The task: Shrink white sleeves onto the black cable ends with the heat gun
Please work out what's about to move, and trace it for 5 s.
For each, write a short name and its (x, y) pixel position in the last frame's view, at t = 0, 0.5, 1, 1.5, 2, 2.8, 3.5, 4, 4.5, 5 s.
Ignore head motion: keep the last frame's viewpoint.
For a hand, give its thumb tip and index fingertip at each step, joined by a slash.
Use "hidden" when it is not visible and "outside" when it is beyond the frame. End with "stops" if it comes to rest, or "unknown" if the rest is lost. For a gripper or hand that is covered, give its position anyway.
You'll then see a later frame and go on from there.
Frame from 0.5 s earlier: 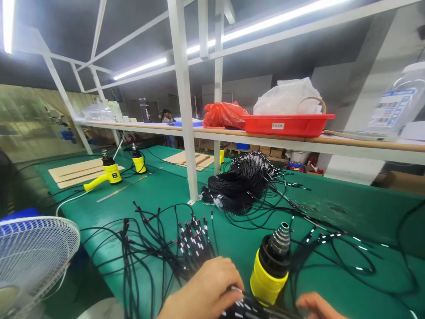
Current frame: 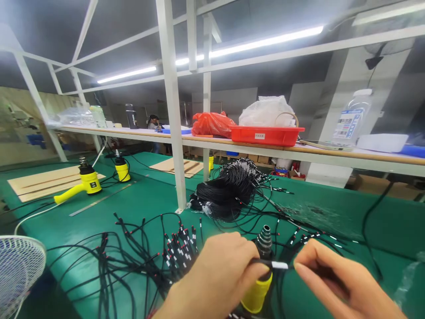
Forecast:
black cable with white sleeve: (279, 265) (272, 231) (269, 227) (269, 225) stops
left hand: (266, 268)/(255, 275) (256, 219)/(250, 241) (256, 215)/(252, 232) (257, 218)/(254, 228) (257, 219)/(254, 227) (256, 215)/(254, 224) (258, 218)/(255, 223) (255, 212)/(253, 230) (255, 220)/(257, 224) (258, 218)/(259, 222)
right hand: (294, 259)/(307, 283) (281, 228)/(292, 246) (277, 224)/(287, 240) (276, 223)/(286, 237) (276, 224)/(285, 237) (278, 224)/(278, 237) (278, 227)/(279, 237) (280, 226)/(279, 238) (279, 228)/(280, 238) (280, 225)/(284, 240)

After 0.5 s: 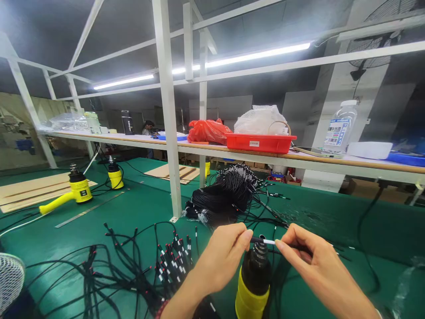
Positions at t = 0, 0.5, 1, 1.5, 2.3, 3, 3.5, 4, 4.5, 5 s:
black cable with white sleeve: (268, 242) (265, 237) (265, 235) stops
left hand: (251, 229)/(246, 254) (252, 226)/(248, 243) (252, 228)/(250, 239) (253, 230)/(250, 238) (251, 226)/(250, 235) (253, 228)/(251, 234) (250, 221)/(249, 241) (251, 231)/(253, 234) (254, 228)/(255, 232) (252, 232)/(256, 230)
right hand: (277, 239)/(288, 257) (272, 235)/(284, 251) (271, 233)/(282, 248) (272, 234)/(281, 248) (274, 235)/(274, 247) (274, 237)/(276, 248) (276, 236)/(276, 249) (275, 238)/(276, 249) stops

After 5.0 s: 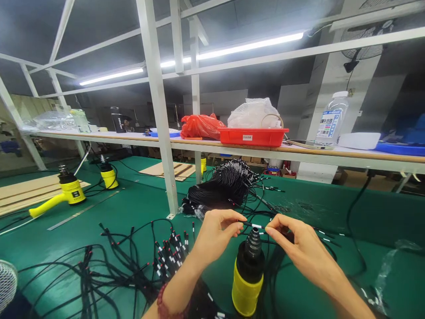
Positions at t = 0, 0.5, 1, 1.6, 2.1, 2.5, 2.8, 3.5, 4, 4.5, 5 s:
left hand: (245, 225)/(249, 223) (241, 215)/(239, 238) (243, 215)/(241, 234) (243, 220)/(243, 223) (243, 218)/(241, 232) (244, 222)/(244, 225) (244, 224)/(245, 224) (246, 219)/(246, 230) (245, 219)/(247, 224) (241, 212)/(235, 237) (241, 214)/(241, 235)

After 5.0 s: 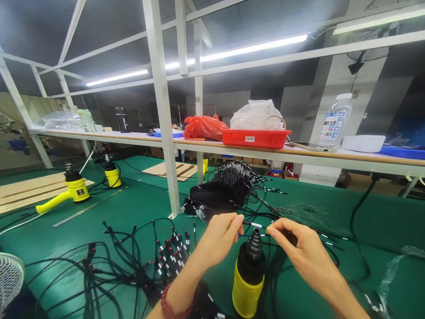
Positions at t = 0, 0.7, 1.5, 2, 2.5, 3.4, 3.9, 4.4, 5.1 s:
left hand: (243, 215)/(243, 236) (245, 217)/(244, 230) (246, 220)/(248, 219) (244, 213)/(243, 234) (245, 217)/(245, 225) (244, 215)/(237, 239) (244, 216)/(239, 234) (245, 217)/(244, 228) (246, 219)/(244, 225)
right hand: (267, 227)/(270, 241) (267, 229)/(270, 240) (270, 227)/(270, 236) (270, 225)/(272, 244) (267, 225)/(270, 239) (268, 224)/(278, 248) (268, 223)/(278, 246) (269, 224)/(276, 241) (268, 225)/(269, 238)

